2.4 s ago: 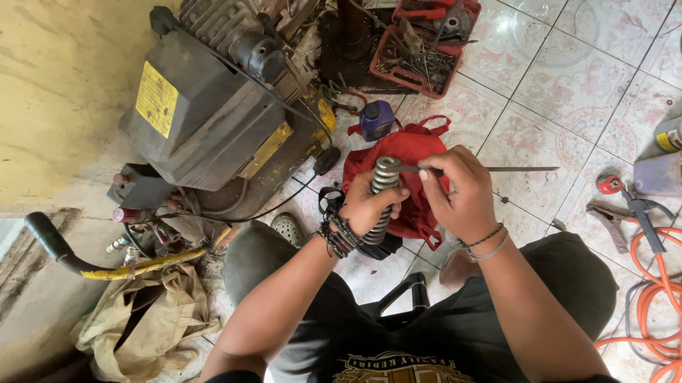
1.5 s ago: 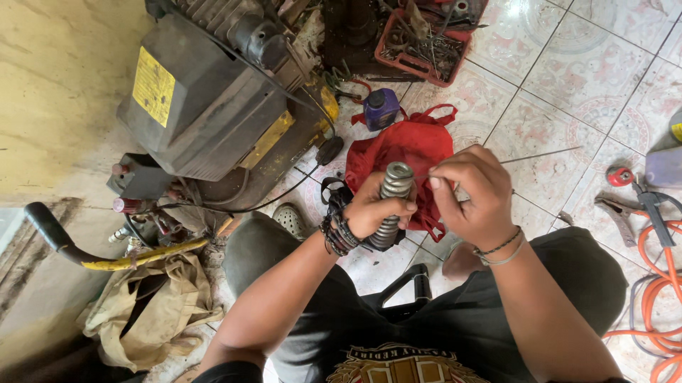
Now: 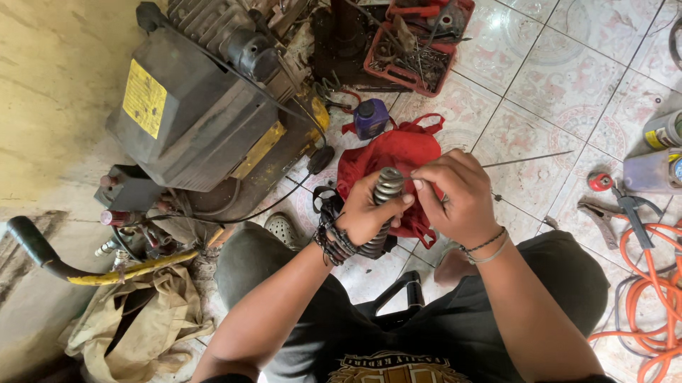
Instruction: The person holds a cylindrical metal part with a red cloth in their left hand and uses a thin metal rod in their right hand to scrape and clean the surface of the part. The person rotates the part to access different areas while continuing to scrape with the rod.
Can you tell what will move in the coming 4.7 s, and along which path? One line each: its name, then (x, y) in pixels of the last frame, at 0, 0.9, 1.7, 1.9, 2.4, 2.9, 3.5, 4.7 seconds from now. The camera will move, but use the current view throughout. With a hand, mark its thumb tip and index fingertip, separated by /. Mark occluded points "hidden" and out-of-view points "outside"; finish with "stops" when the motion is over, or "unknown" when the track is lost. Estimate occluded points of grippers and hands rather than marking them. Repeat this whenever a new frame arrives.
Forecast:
metal shock absorber with coil spring: (382, 207) (379, 204) (376, 203) (372, 199) (377, 202) (377, 199) (369, 189) (377, 191)
thin flat metal hacksaw blade: (488, 166) (490, 165) (481, 168) (488, 165) (478, 184) (491, 184) (488, 186) (483, 201)
left hand: (413, 199)/(407, 200) (409, 196)/(404, 199) (409, 198)/(401, 199) (404, 196)/(396, 196) (403, 203)/(396, 198) (401, 202)/(393, 193) (394, 192)/(390, 191) (401, 199)/(396, 195)
right hand: (418, 174)/(412, 177) (417, 174)/(411, 176) (420, 175)/(414, 180) (433, 170)/(429, 172) (436, 179)/(432, 178) (431, 181)/(425, 184) (446, 170)/(442, 169) (432, 185)/(426, 182)

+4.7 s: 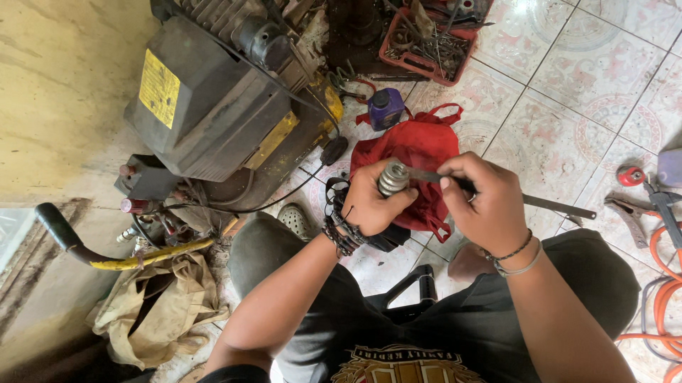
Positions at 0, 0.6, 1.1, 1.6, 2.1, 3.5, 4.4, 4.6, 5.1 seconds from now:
metal shock absorber with coil spring: (390, 183) (389, 170) (399, 174) (403, 175) (393, 168) (397, 184) stops
thin flat metal hacksaw blade: (501, 195) (496, 196) (494, 178) (513, 182) (521, 172) (489, 175) (479, 184) (485, 181) (487, 184)
left hand: (414, 192)/(409, 188) (408, 176)/(399, 163) (424, 181)/(416, 151) (427, 183)/(413, 152) (414, 170)/(399, 149) (407, 191)/(410, 178) (410, 197)/(409, 183) stops
right hand: (447, 177)/(442, 174) (454, 175)/(447, 171) (466, 161)/(457, 156) (447, 169)/(437, 166) (441, 159)/(432, 159) (457, 159)/(449, 153) (446, 176)/(440, 169) (447, 170)/(441, 163) (446, 171)/(437, 163)

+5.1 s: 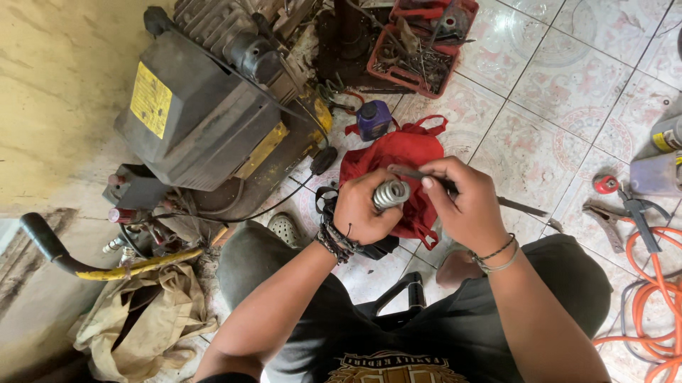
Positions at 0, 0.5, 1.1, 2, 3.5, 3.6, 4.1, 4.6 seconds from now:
metal shock absorber with coil spring: (388, 195) (389, 197) (389, 194) (388, 186) (383, 188) (379, 191) (375, 204) (379, 206)
thin flat metal hacksaw blade: (468, 191) (461, 192) (451, 201) (441, 193) (442, 183) (445, 180) (447, 201) (445, 202)
left hand: (400, 205)/(399, 190) (406, 206)/(402, 192) (402, 201)/(399, 187) (398, 190)/(390, 175) (396, 193)/(394, 179) (392, 192)/(390, 184) (403, 202)/(392, 199) (401, 200)/(391, 195)
right hand: (429, 179)/(421, 172) (429, 182)/(422, 175) (421, 182)/(416, 177) (418, 180)/(410, 171) (428, 174)/(421, 161) (435, 173)/(429, 162) (422, 199)/(414, 192) (416, 198)/(408, 193)

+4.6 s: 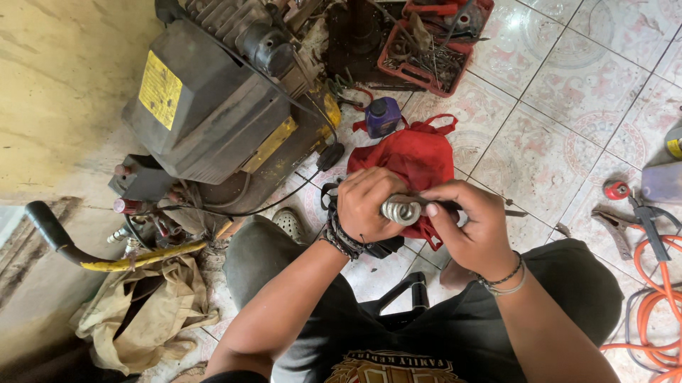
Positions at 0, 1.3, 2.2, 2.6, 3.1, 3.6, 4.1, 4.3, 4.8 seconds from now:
thin flat metal hacksaw blade: (460, 205) (482, 189) (481, 184) (488, 182) (492, 181) (488, 182) (484, 182) stops
right hand: (431, 200)/(423, 195) (442, 190)/(432, 189) (439, 191)/(429, 193) (441, 190)/(433, 193) (442, 189)/(432, 193) (442, 191)/(428, 194) (437, 191)/(425, 196) stops

